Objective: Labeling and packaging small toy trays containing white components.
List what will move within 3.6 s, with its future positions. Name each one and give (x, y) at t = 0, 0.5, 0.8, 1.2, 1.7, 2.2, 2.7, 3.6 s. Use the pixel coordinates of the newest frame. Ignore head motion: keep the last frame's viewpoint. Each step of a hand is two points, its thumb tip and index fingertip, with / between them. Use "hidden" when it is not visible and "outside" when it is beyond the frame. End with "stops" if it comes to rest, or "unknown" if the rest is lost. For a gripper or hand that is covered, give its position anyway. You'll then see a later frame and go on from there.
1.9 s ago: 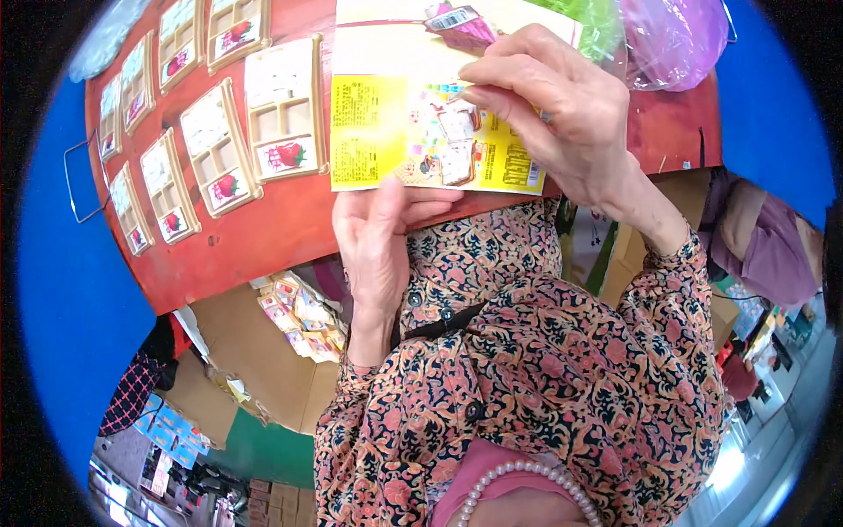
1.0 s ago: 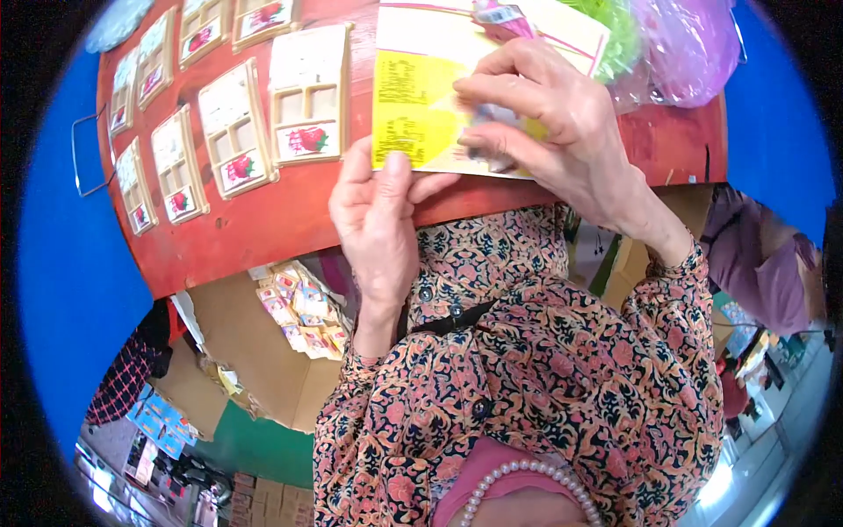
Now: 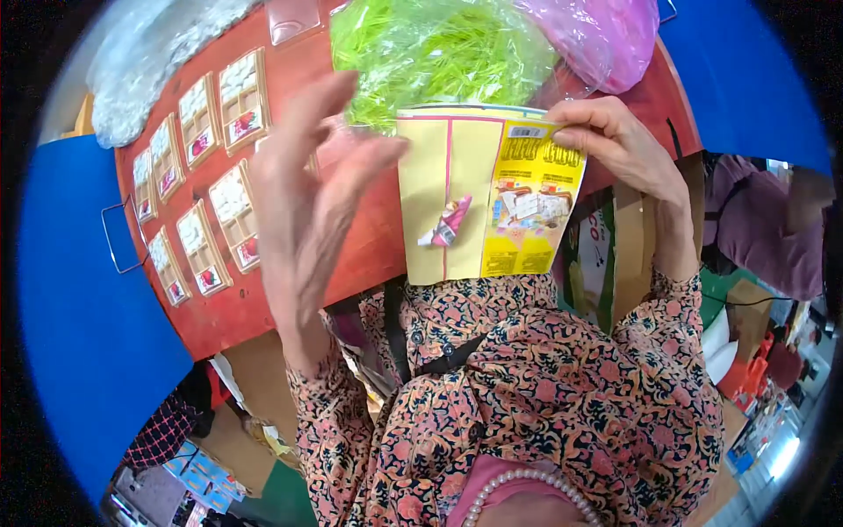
stack of yellow label sheets: (485, 195) (459, 201) (444, 192) (468, 188) (479, 189) (476, 186) (452, 153) (481, 133)
yellow label strip: (516, 204) (479, 196) (468, 187) (408, 144) (420, 138) (420, 134) (497, 117) (446, 109)
left hand: (388, 136)/(341, 88) (422, 157)/(414, 151) (395, 149)/(399, 143) (400, 163)/(409, 153) (417, 163)/(420, 155) (414, 159)/(417, 150) (369, 151)/(378, 147) (401, 126)/(401, 121)
right hand: (553, 139)/(543, 134) (483, 109)/(482, 95) (440, 135)/(437, 101) (423, 165)/(412, 145) (442, 166)/(451, 159) (437, 156)/(437, 151) (535, 63)/(520, 75) (460, 140)/(459, 126)

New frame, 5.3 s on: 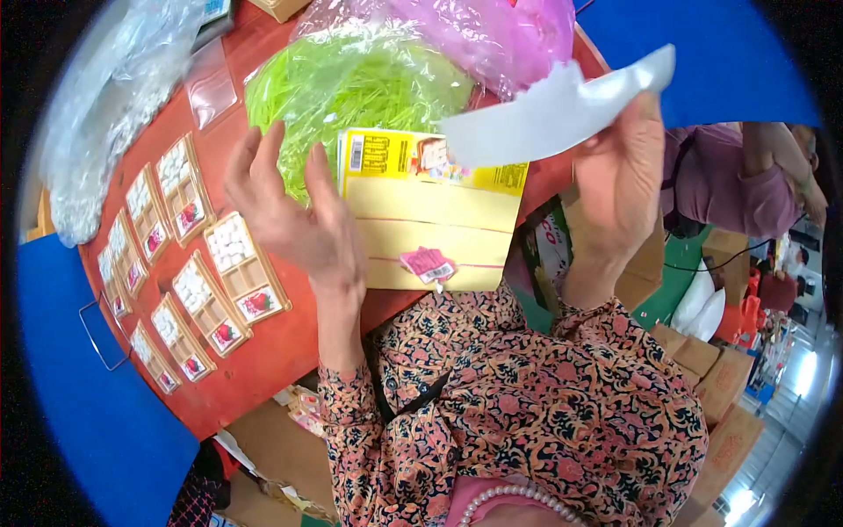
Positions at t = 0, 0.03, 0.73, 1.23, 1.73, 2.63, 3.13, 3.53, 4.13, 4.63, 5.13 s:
yellow label strip: (556, 113) (548, 114) (452, 168) (424, 246) (400, 305) (379, 303) (379, 304) (372, 297) (358, 295) (375, 310) (376, 285)
small white sticker scrap: hidden hidden hidden (392, 214) (375, 290) (355, 290) (358, 287) (347, 287) (330, 289) (315, 235) (262, 260)
left hand: (312, 146)/(274, 124) (315, 148)/(281, 125) (394, 173)/(405, 177) (386, 193)/(390, 200) (363, 274)/(354, 278) (344, 276)/(335, 277) (351, 267)/(340, 272) (345, 259)/(335, 266) (330, 253)/(321, 263) (293, 223)/(298, 227) (232, 248)/(241, 239)
right hand: (655, 101)/(647, 77) (650, 95)/(638, 71) (496, 145)/(498, 125) (468, 309)/(450, 292) (450, 361)/(454, 353) (439, 369)/(429, 359) (455, 362)/(432, 354) (444, 362)/(417, 355) (429, 360)/(407, 355) (429, 386)/(412, 380) (425, 351)/(429, 349)

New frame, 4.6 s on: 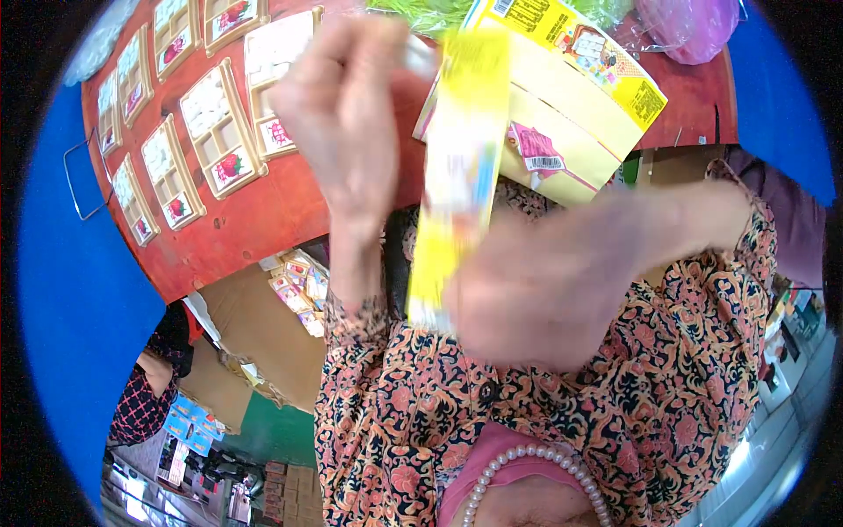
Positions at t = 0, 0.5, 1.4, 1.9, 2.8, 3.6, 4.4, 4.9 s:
stack of yellow label sheets: (547, 103) (547, 103) (547, 103) (547, 103) (525, 98) (537, 100) (532, 100) (530, 102)
yellow label strip: (461, 178) (487, 144) (469, 95) (705, 51) (619, 40) (622, 35) (645, 34) outside
small white sticker scrap: (419, 57) (334, 57) (395, 95) (506, 120) (500, 108) (506, 101) hidden hidden
left hand: (396, 31)/(398, 40) (298, 29)/(313, 25) (357, 60)/(388, 65) (492, 97)/(479, 85) (506, 76)/(484, 70) (514, 70)/(504, 69) (539, 189)/(555, 105) (523, 108)/(495, 20)
right hand: (497, 295)/(487, 283) (522, 250)/(531, 248) (557, 215)/(554, 202) (729, 117)/(756, 123) (639, 100)/(661, 91) (651, 96)/(672, 87) (681, 89)/(706, 84) (696, 108)/(736, 70)

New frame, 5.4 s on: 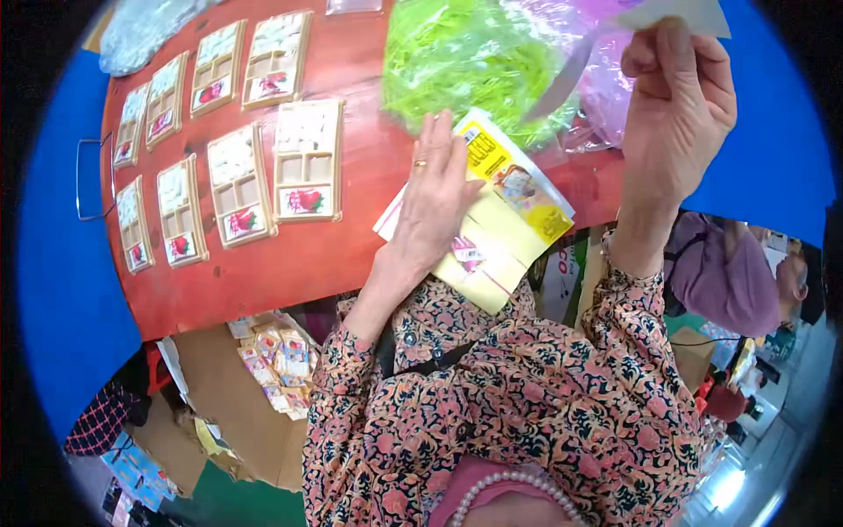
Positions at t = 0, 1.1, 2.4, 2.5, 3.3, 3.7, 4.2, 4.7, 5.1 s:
yellow label strip: (606, 26) (533, 59) (400, 165) (396, 167) (388, 222) (410, 209) (393, 210) (321, 194) (333, 167)
beige toy tray with white pieces: (240, 186) (240, 186) (240, 186) (240, 186) (240, 186) (240, 186) (240, 186) (240, 186) (223, 170)
left hand: (470, 183)/(460, 137) (553, 132)/(536, 113) (287, 150)/(352, 130) (298, 152)/(348, 135) (363, 179)/(359, 169) (375, 219)/(386, 204) (381, 216)/(388, 205) (272, 217)/(261, 197) (278, 162)/(268, 139)
right hand: (683, 47)/(675, 38) outside (497, 225)/(485, 209) (494, 228)/(480, 212) (356, 109)/(342, 73) (419, 102)/(410, 88) (418, 125)/(417, 109) (404, 161)/(406, 146) (401, 173)/(398, 160)

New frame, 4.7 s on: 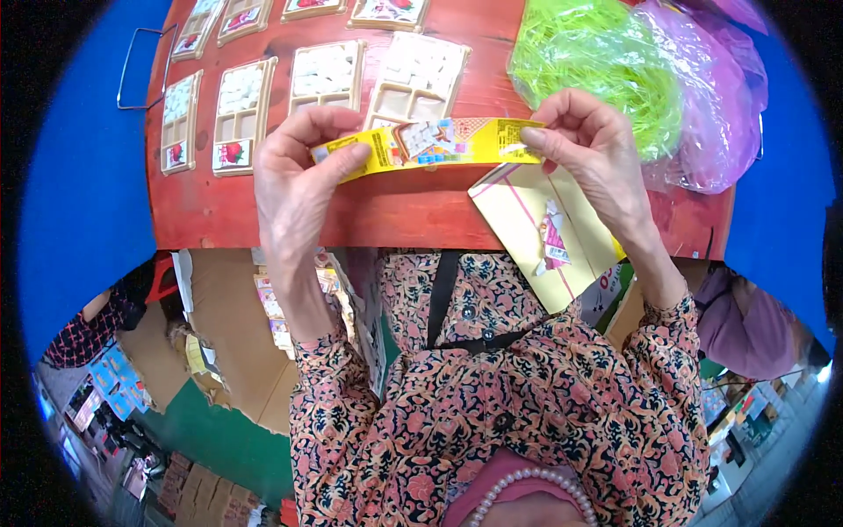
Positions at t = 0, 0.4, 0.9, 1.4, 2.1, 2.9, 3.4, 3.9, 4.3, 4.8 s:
yellow label strip: (432, 140) (445, 116) (411, 118) (408, 111) (412, 106) (404, 116) (413, 105) stops
beige toy tray with white pieces: (324, 95) (309, 83) (286, 76) (272, 84) (281, 73) (281, 78) (282, 79) (272, 111) (286, 102) (286, 102)
left hand: (366, 146)/(359, 122) (382, 92)/(375, 65) (345, 97)/(331, 74) (346, 89)/(329, 62) (332, 101)/(323, 65) (341, 96)/(328, 68) (349, 89)/(337, 66) (349, 97)/(340, 71) (383, 134)/(363, 130) (381, 120)/(365, 137)
right hand: (528, 138)/(531, 124) (516, 148)/(513, 134) (482, 141)/(480, 132) (486, 134)/(486, 127) (477, 125)/(482, 124) (457, 128)/(476, 137) (461, 114)/(483, 129) stops

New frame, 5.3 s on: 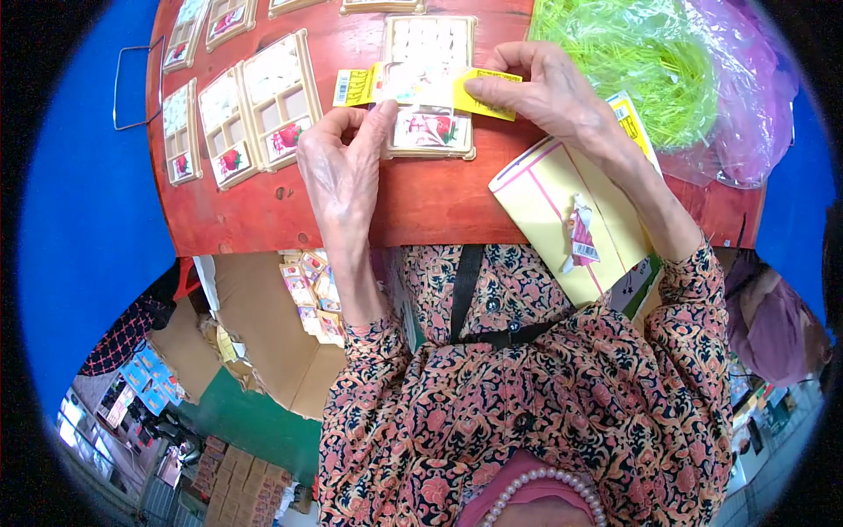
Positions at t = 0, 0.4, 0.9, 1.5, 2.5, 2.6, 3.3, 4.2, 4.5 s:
yellow label strip: (421, 86) (423, 85) (425, 88) (436, 88) (430, 88) (431, 88) (459, 79) (434, 133) (431, 132)
beige toy tray with white pieces: (429, 87) (430, 84) (433, 83) (433, 83) (433, 83) (433, 83) (468, 67) (434, 105) (431, 105)
left hand: (391, 105)/(377, 131) (404, 115)/(380, 135) (397, 141)/(386, 137) (472, 148)/(409, 88) unknown
right hand: (474, 84)/(498, 94) (481, 85)/(502, 95) (490, 93)/(501, 98) (485, 90)/(502, 97) (446, 56)/(479, 20) (448, 65)/(480, 24) (491, 95)/(486, 43) (501, 148)/(487, 103) (493, 137)/(486, 104)

